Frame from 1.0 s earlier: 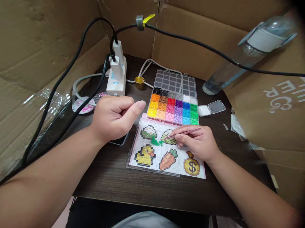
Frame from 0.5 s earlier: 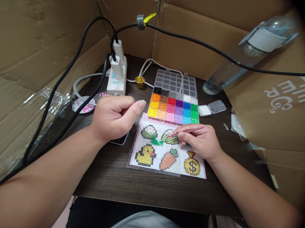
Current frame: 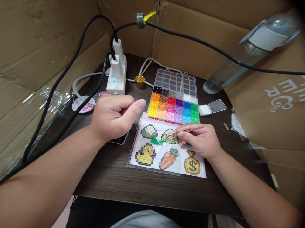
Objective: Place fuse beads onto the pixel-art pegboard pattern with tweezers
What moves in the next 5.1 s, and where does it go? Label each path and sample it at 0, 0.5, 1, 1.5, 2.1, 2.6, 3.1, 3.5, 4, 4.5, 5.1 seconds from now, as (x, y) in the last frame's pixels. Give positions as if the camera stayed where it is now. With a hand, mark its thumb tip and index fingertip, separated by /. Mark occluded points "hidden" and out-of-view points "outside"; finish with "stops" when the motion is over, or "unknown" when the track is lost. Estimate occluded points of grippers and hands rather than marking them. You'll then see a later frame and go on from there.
pink tweezers: (186, 131) (188, 130) (190, 131) (185, 134) (184, 134) (188, 132) (219, 104) (217, 105) (218, 107) (218, 108) (200, 120)
right hand: (177, 133)/(176, 134) (179, 131)/(176, 134) (179, 131)/(178, 134) (176, 133)/(174, 132) (174, 133)/(173, 132) (177, 132)/(176, 131) (213, 100)/(215, 98) (209, 102)/(210, 101) (209, 104)/(210, 103) (209, 104)/(210, 103) (194, 119)/(190, 117)

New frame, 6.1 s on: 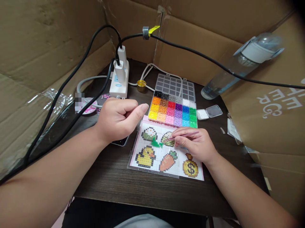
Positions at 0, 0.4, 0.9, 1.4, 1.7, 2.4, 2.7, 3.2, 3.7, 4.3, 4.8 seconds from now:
pink tweezers: (182, 136) (183, 135) (218, 109) (198, 127) (183, 139) (180, 141) (180, 142) (209, 115) (216, 112) (215, 114) (187, 134)
right hand: (175, 138)/(172, 138) (176, 137)/(173, 139) (212, 105)/(209, 108) unknown

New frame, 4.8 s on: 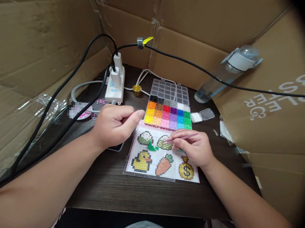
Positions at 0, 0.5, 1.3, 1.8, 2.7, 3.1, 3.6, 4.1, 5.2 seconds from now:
pink tweezers: (182, 137) (175, 142) (191, 126) (206, 114) (192, 129) (176, 140) stops
right hand: (175, 138)/(172, 140) (169, 142)/(167, 145) (187, 125)/(183, 126) (200, 109)/(199, 112) (188, 127)/(185, 130) (170, 140)/(167, 142) (169, 139)/(166, 142) (169, 139)/(167, 144) (169, 140)/(168, 147)

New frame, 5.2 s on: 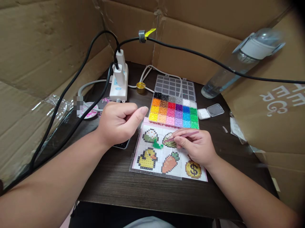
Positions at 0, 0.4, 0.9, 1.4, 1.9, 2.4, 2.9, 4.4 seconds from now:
pink tweezers: (182, 136) (181, 136) (181, 136) (185, 133) (217, 107) (215, 109) (216, 110) (182, 138)
right hand: (174, 137)/(174, 145) (175, 137)/(174, 144) (174, 138)/(171, 142) (179, 133)/(176, 136) (213, 101)/(211, 105) (208, 104)/(204, 108) (210, 104)/(207, 109) (173, 140)/(172, 142)

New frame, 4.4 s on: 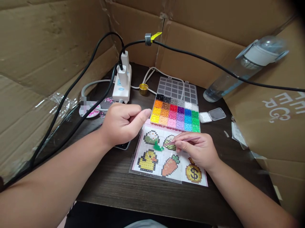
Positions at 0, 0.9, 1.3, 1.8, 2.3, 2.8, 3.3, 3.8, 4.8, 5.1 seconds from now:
pink tweezers: (183, 141) (185, 137) (220, 113) (219, 116) (215, 118) (183, 140) (181, 142) (186, 135) (218, 117) (196, 131)
right hand: (175, 142)/(174, 144) (180, 138)/(178, 138) (217, 108)/(214, 109) (211, 110)/(209, 113) (209, 115)/(206, 117) (175, 140)/(175, 146) (175, 140)/(174, 146) (182, 133)/(180, 135) (213, 109)/(211, 113) (192, 130)/(190, 131)

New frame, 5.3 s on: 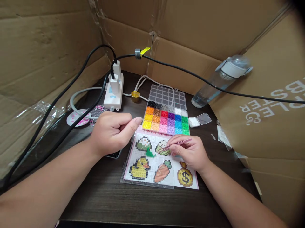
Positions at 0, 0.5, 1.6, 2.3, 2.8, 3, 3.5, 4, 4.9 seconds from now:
pink tweezers: (177, 144) (172, 147) (206, 121) (204, 121) (177, 144) (171, 147) (171, 147) (182, 135) (203, 120)
right hand: (169, 148)/(169, 149) (167, 148)/(167, 151) (200, 115)/(200, 117) (200, 116)/(199, 119) (171, 144)/(170, 145) (166, 148)/(165, 151) (165, 149)/(165, 154) (181, 133)/(179, 135) (202, 115)/(197, 117)

